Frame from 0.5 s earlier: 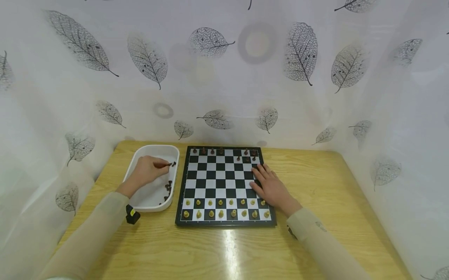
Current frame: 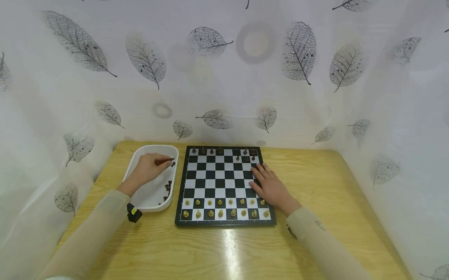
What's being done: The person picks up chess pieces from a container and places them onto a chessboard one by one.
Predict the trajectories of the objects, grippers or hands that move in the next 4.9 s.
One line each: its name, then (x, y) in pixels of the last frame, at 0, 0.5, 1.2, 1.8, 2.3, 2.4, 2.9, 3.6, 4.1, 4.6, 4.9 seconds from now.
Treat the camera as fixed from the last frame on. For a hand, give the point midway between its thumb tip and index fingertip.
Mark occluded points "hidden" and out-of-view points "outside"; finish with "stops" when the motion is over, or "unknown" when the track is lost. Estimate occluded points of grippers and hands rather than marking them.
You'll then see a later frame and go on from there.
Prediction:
dark brown chess bishop: (171, 159) (176, 154) (194, 145) (211, 144) (224, 143) (225, 142) (230, 141) (237, 144) (237, 147) stops
left hand: (170, 161) (175, 155) (194, 147) (213, 146) (226, 145) (227, 144) (232, 142) (239, 147) (240, 150) stops

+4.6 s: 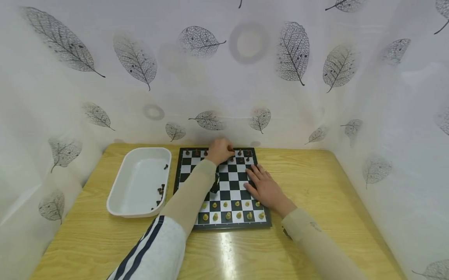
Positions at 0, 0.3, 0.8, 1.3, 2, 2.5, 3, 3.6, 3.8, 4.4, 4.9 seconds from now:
left hand: (233, 153) (233, 153) (233, 153) (228, 144) (198, 139) (174, 146) (164, 158) (163, 166) (164, 166) (167, 165) (168, 165)

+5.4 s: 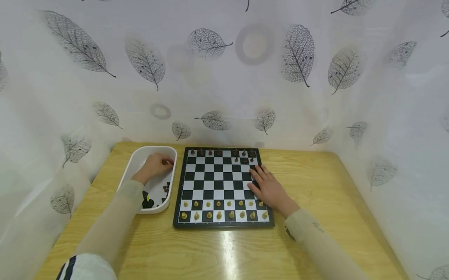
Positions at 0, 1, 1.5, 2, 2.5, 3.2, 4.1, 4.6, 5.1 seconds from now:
dark brown chess pawn: (170, 163) (173, 148) (188, 147) (202, 149) (216, 152) (226, 154) (228, 158) stops
left hand: (172, 165) (174, 149) (188, 148) (204, 151) (217, 154) (227, 156) (230, 160) stops

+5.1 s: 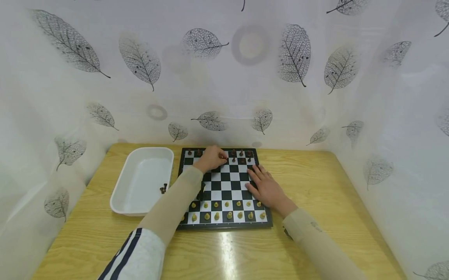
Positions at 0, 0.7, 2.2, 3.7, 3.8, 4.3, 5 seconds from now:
left hand: (227, 160) (223, 152) (169, 156) (165, 181) (165, 181) (165, 185) (166, 186)

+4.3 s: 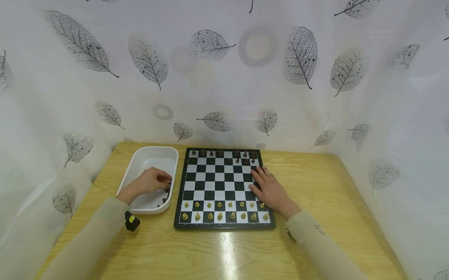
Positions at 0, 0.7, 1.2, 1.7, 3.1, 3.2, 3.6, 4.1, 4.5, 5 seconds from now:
dark brown chess pawn: (169, 184) (168, 182) (167, 179) (167, 177) (170, 157) (173, 156) (187, 152) (199, 152) (211, 153) (218, 155)
left hand: (170, 184) (170, 185) (169, 182) (167, 178) (172, 159) (175, 158) (189, 153) (201, 153) (212, 154) (220, 156)

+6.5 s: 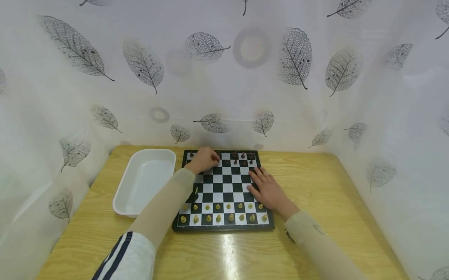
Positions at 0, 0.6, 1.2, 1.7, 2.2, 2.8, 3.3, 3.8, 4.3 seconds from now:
left hand: (219, 162) (218, 160) (199, 154) (172, 161) (166, 183) (166, 194) stops

